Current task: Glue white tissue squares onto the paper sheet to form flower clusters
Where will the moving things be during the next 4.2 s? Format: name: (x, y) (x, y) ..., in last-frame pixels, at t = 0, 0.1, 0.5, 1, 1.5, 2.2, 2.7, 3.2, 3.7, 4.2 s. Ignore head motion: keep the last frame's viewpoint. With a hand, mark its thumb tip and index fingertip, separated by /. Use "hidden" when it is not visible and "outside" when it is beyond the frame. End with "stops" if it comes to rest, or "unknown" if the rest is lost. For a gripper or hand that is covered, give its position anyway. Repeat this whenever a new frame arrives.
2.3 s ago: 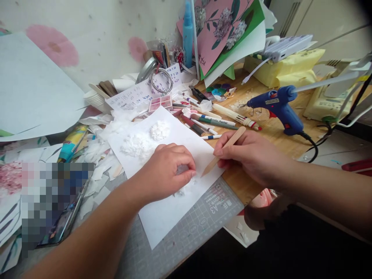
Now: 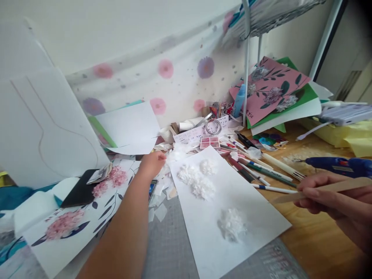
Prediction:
wooden craft stick: hidden hidden hidden (305, 198) (301, 194) (275, 192) (265, 198) (310, 194) (291, 210) (280, 213)
white tissue square: hidden hidden (171, 157) (193, 162) (230, 189) (229, 191) (230, 185) (258, 211) (255, 226) (252, 226)
left hand: (165, 157)/(164, 157) (168, 159)/(167, 157) (170, 160)/(167, 157) (191, 161)/(191, 163) (224, 186)/(227, 191) (222, 186)/(227, 184) (224, 176)/(228, 179) (256, 206)/(258, 211) (249, 219)/(252, 229) (250, 220)/(250, 226)

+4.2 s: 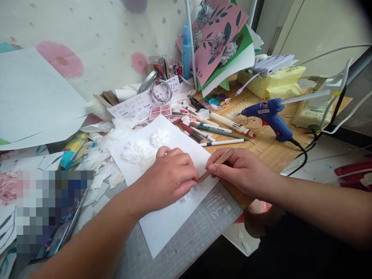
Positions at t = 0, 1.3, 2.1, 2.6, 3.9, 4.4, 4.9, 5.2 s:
wooden craft stick: (216, 165) (215, 159) (216, 158) (219, 157) (217, 161) (219, 161) (217, 162) (229, 150)
white tissue square: hidden (176, 162) (182, 166) (181, 165) (185, 170) (187, 167) (194, 179) (198, 185)
left hand: (194, 180)/(194, 186) (169, 161)/(174, 157) (174, 163)/(185, 162) (172, 165)/(176, 167) (180, 168)/(177, 170) (187, 169)/(187, 170) (187, 178)/(193, 182) (189, 179)/(194, 186)
right hand: (209, 167)/(213, 180) (207, 158)/(212, 168) (208, 158)/(213, 168) (212, 156)/(217, 164) (211, 160)/(215, 173) (211, 162)/(215, 175) (210, 164)/(214, 176) (219, 151)/(223, 165)

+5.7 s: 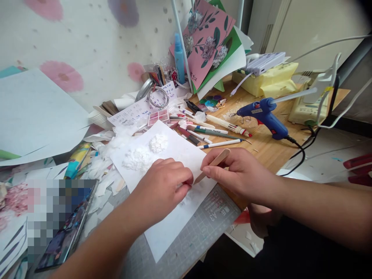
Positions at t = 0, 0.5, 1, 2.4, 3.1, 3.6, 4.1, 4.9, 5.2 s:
wooden craft stick: (212, 167) (201, 167) (212, 166) (223, 143) (237, 143) (228, 161) (220, 164) (218, 170) (218, 173)
white tissue square: hidden hidden hidden (187, 157) (199, 170) (202, 174) (202, 189) (201, 193) (198, 190)
left hand: (186, 184)/(188, 190) (180, 185)/(184, 187) (180, 183)/(184, 187) (181, 159)/(179, 162) (196, 172)/(193, 174) (200, 173)/(191, 177) (198, 187)/(195, 190) (193, 192)/(194, 196) (191, 188)/(195, 191)
right hand: (205, 169)/(206, 180) (194, 173)/(192, 180) (204, 167)/(209, 177) (214, 143)/(220, 157) (227, 143)/(230, 155) (223, 156)/(222, 160) (212, 162)/(214, 165) (211, 174)/(212, 186) (208, 179)/(206, 185)

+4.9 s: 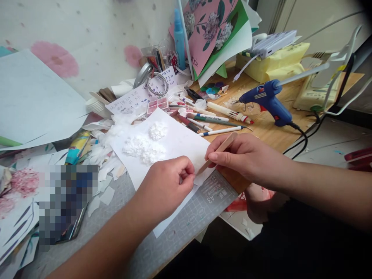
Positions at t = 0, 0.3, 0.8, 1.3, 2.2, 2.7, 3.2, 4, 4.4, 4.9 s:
wooden craft stick: (217, 153) (217, 157) (217, 154) (217, 156) (218, 152) (220, 143) (223, 134) (234, 130) (237, 135) (234, 135)
left hand: (191, 176)/(192, 180) (189, 172)/(193, 175) (184, 174)/(196, 175) (186, 175)/(198, 174) (180, 182)/(184, 188) (106, 137)/(112, 138) (115, 134)/(112, 128) (113, 134)/(111, 132) (89, 136)/(86, 134) (91, 136)/(91, 139)

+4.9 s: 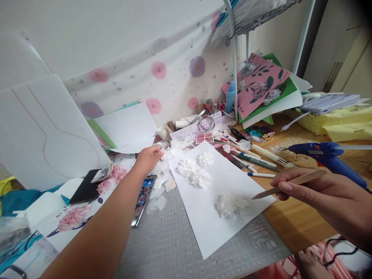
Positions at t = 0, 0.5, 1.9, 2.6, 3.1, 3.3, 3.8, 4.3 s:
wooden craft stick: (289, 184) (285, 186) hidden (246, 168) (245, 164) (252, 173) (266, 185) (273, 207)
white tissue square: hidden hidden (170, 157) (223, 184) (207, 178) (223, 183) (238, 201) (243, 216)
left hand: (164, 152)/(162, 154) (165, 157)/(165, 156) (169, 157)/(168, 156) (215, 180)/(215, 179) (196, 178)/(196, 170) (167, 169)/(168, 164) (236, 207)/(233, 198) (236, 221)/(235, 219)

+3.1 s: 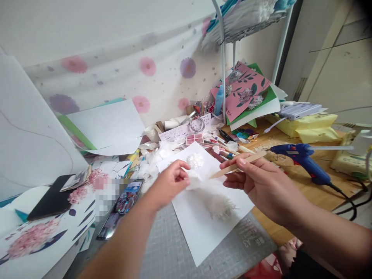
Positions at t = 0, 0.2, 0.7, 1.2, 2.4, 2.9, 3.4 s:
wooden craft stick: (237, 165) (243, 173) (257, 185) (262, 206) (268, 246) (235, 229) (230, 222)
white tissue square: (199, 181) (216, 184) (230, 202) (234, 216) (227, 222) (227, 221) (223, 217)
left hand: (187, 181)/(187, 172) (155, 172)/(156, 167) (228, 208)/(225, 199) (227, 222)/(226, 220) (223, 224)/(218, 229) (223, 223)/(229, 217) (217, 216)/(217, 225)
right hand: (236, 158)/(231, 166) (240, 168)/(232, 177) (253, 181)/(247, 188) (254, 205)/(248, 211) (259, 244)/(241, 240) (253, 254)/(236, 247) (248, 252)/(234, 248)

